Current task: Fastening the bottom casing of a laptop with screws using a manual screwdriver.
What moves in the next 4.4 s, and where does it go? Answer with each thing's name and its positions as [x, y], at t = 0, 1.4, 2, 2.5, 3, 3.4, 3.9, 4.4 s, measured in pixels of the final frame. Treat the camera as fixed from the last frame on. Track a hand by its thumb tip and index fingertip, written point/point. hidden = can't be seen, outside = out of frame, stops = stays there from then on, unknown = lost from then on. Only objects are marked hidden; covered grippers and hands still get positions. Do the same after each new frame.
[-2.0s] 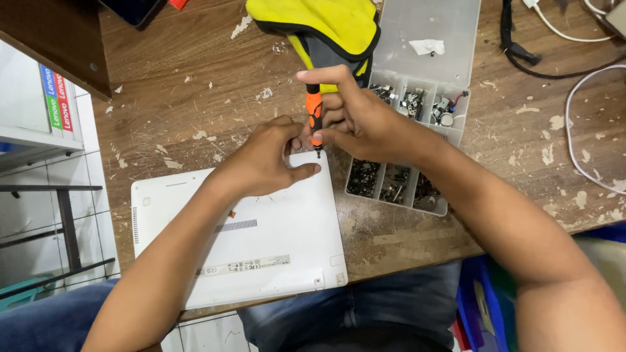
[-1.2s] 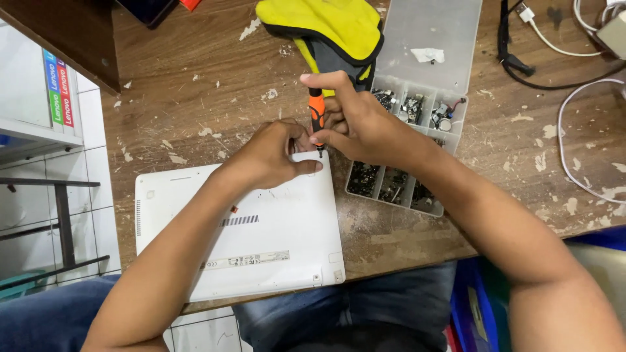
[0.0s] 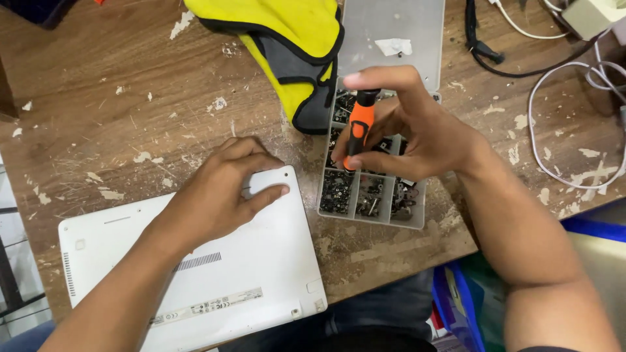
orange and black screwdriver: [360, 127] [368, 112] [360, 118] [365, 108] [359, 110] [357, 124] [353, 113] [353, 107]
left hand: [286, 190]/[285, 168] [325, 201]/[315, 177] [333, 196]/[333, 186] [337, 201]/[335, 179] [326, 186]/[323, 185] [321, 179]/[318, 178] [311, 168]/[301, 174] [313, 170]/[305, 157]
right hand: [353, 169]/[353, 86] [357, 151]/[370, 69] [346, 156]/[357, 72] [347, 145]/[365, 55] [338, 147]/[360, 59] [339, 160]/[367, 87] [326, 145]/[379, 61] [325, 134]/[380, 51]

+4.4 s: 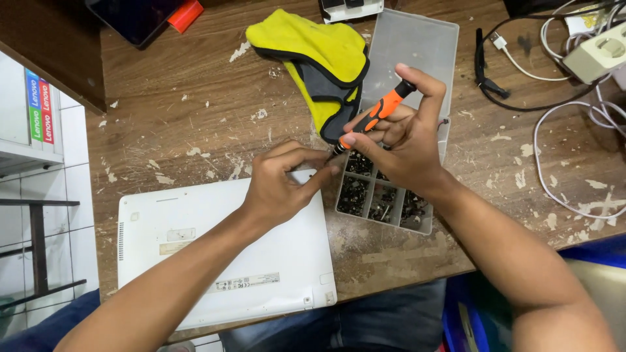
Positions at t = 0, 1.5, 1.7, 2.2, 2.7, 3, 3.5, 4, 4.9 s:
orange and black screwdriver: [373, 117] [241, 141] [239, 144] [231, 150] [241, 149] [242, 148] [232, 148] [243, 146] [237, 151]
left hand: [336, 169]/[330, 158] [223, 200]/[231, 182] [223, 199]/[230, 183] [223, 200]/[225, 186] [224, 199]/[221, 177] [216, 192]/[217, 180] [222, 198]/[222, 182] [224, 201]/[220, 186] [221, 197]/[222, 180]
right hand: [348, 139]/[396, 74] [243, 162]/[234, 107] [244, 165]/[231, 114] [241, 171]/[221, 123] [242, 172]/[237, 124] [245, 170]/[237, 123] [240, 167]/[223, 123] [235, 170]/[248, 123] [238, 171]/[223, 120]

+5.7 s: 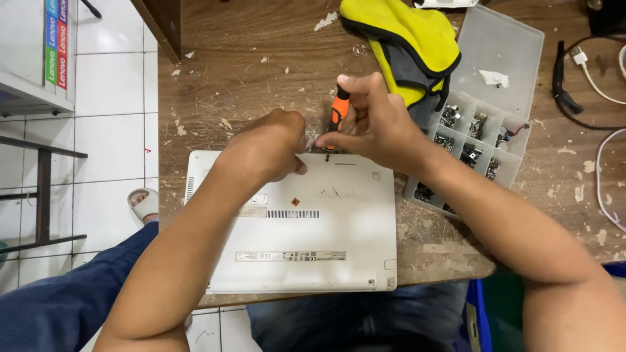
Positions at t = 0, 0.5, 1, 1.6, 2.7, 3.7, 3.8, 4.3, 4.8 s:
orange and black screwdriver: [336, 116] [332, 120] [338, 118] [332, 119] [334, 119] [352, 104] [382, 94] [487, 122] [499, 143]
left hand: [298, 168]/[295, 149] [296, 167]/[295, 150] [296, 167]/[296, 150] [294, 169]/[287, 159] [297, 170]/[295, 153] [300, 173]/[299, 152] [324, 171]/[319, 157] [415, 171]/[438, 169] [420, 182]/[443, 177]
right hand: [328, 136]/[342, 84] [326, 142]/[331, 84] [327, 134]/[346, 84] [330, 142]/[337, 95] [322, 142]/[327, 88] [340, 130]/[357, 66] [365, 120]/[390, 51] [465, 144]/[510, 84] [478, 174]/[506, 119]

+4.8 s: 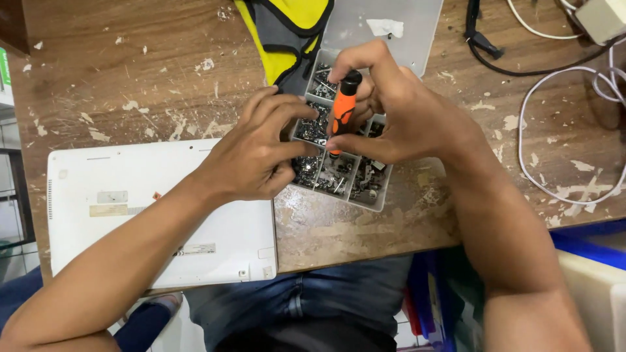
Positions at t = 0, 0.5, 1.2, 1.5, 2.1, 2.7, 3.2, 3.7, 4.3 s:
orange and black screwdriver: [342, 111] [347, 127] [342, 133] [364, 109] [368, 91] [363, 86] [359, 90] [361, 89] [356, 82]
left hand: [287, 162]/[316, 154] [286, 167]/[318, 159] [291, 165]/[312, 158] [327, 186]/[325, 161] [323, 172]/[318, 161] [316, 159]/[310, 160] [320, 165]/[319, 156] [317, 162]/[317, 160] [311, 153]/[303, 154]
right hand: [332, 149]/[337, 82] [329, 156]/[337, 117] [325, 161]/[331, 131] [336, 141]/[361, 87] [345, 114]/[378, 56] [341, 106]/[375, 51] [337, 115]/[369, 58] [338, 111]/[371, 58] [330, 105]/[366, 55]

